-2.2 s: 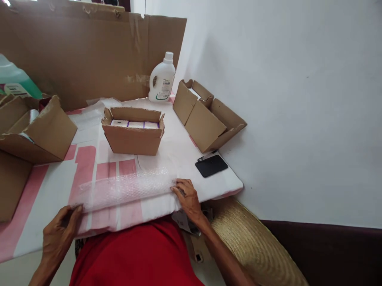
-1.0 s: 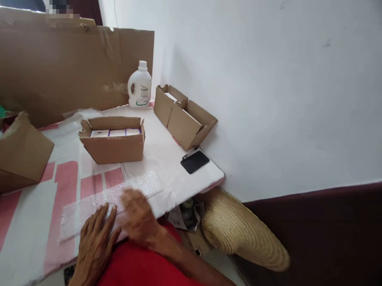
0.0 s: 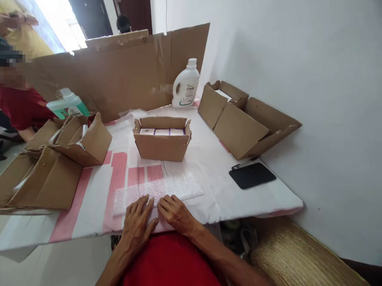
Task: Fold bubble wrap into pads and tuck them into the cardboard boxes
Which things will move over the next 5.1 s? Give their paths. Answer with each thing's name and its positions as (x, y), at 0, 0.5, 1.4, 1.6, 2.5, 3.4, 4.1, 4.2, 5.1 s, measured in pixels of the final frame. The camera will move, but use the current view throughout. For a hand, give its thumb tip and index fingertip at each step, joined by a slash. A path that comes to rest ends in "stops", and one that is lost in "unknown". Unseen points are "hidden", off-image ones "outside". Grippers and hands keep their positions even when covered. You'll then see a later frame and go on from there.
long bubble wrap sheet: (158, 193) (162, 194) (160, 196) (162, 195) (176, 194) (180, 198) (186, 191) (187, 194) (186, 186)
left hand: (152, 216)/(154, 200) (134, 228)/(142, 218) (124, 209)/(127, 200) (124, 210)/(130, 191) (165, 203)/(163, 202) (169, 217)/(178, 216) (183, 198)/(189, 185) (186, 208)/(191, 191) (175, 181)/(184, 179)
right hand: (159, 207)/(159, 210) (172, 205)/(172, 207) (151, 221)/(152, 223) (158, 224)/(155, 223) (186, 209)/(184, 212) (191, 225)/(182, 206) (195, 196)/(194, 191) (196, 197)/(195, 187) (185, 196)/(185, 175)

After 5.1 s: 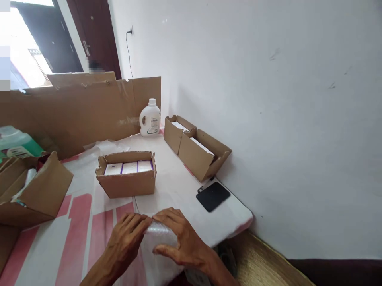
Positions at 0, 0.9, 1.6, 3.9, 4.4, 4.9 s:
long bubble wrap sheet: (155, 231) (126, 172) outside stops
left hand: (143, 228)/(153, 222) (120, 167)/(127, 169) (94, 180)/(100, 173) unknown
right hand: (155, 244)/(153, 216) (127, 169)/(123, 168) (163, 172)/(160, 164) (27, 263)/(21, 248) (172, 141)/(175, 130) (169, 131)/(173, 133)

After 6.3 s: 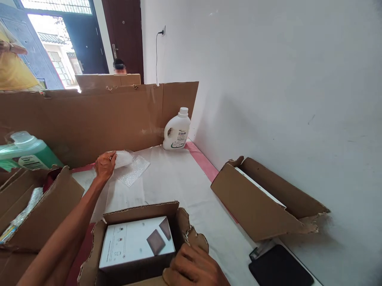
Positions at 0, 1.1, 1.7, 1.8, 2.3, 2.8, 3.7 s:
cardboard box with white product package: (143, 250) outside outside (140, 282) (139, 233) (138, 258) (138, 258)
wide bubble wrap sheet: (122, 159) outside outside outside (114, 284) outside outside

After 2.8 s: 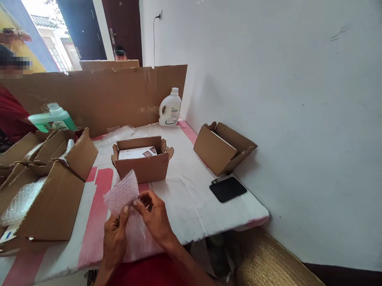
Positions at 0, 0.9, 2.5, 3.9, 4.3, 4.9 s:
wide bubble wrap sheet: (127, 205) (96, 224) (145, 216) (143, 221) (138, 214) (143, 230)
right hand: (131, 204)/(136, 202) (112, 252)/(118, 215) (103, 226)/(116, 195) (167, 204)/(177, 183) (158, 235)/(161, 205) (190, 242)/(181, 216)

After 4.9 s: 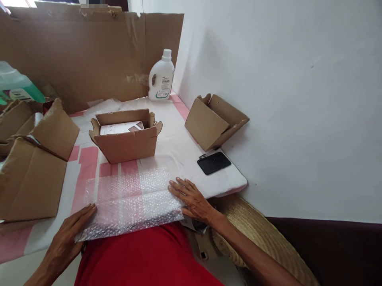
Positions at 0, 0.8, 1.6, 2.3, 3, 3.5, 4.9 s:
wide bubble wrap sheet: (131, 203) (126, 190) (126, 188) (123, 186) (138, 188) (140, 187) (154, 184)
left hand: (83, 230)/(94, 211) (88, 206)/(86, 208) (126, 211)/(128, 194) (127, 209)/(129, 192) (123, 220)/(125, 207) (123, 222)/(129, 211) (143, 196)/(141, 191)
right hand: (176, 210)/(168, 189) (169, 187)/(171, 194) (168, 179)/(172, 187) (152, 194)/(159, 172) (169, 184)/(165, 166) (155, 194)/(152, 180) (162, 201)/(163, 206)

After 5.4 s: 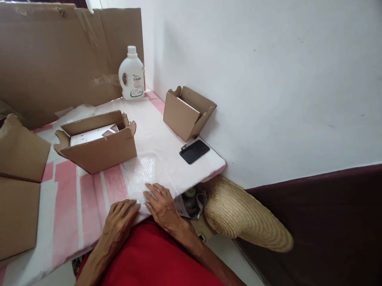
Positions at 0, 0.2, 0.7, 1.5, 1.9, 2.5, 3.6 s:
wide bubble wrap sheet: (141, 183) (141, 188) (148, 180) (152, 185) (151, 183) (142, 170) (95, 133)
left hand: (133, 212)/(140, 206) (132, 210)/(139, 205) (137, 179)/(134, 167) (148, 203)/(151, 187) (147, 200)/(152, 186) (116, 188)/(108, 170) (99, 140)/(103, 141)
right hand: (148, 203)/(144, 194) (145, 219)/(145, 199) (152, 187)/(154, 184) (153, 178)/(155, 171) (150, 173)/(150, 168) (149, 163)/(157, 161) (101, 132)/(104, 134)

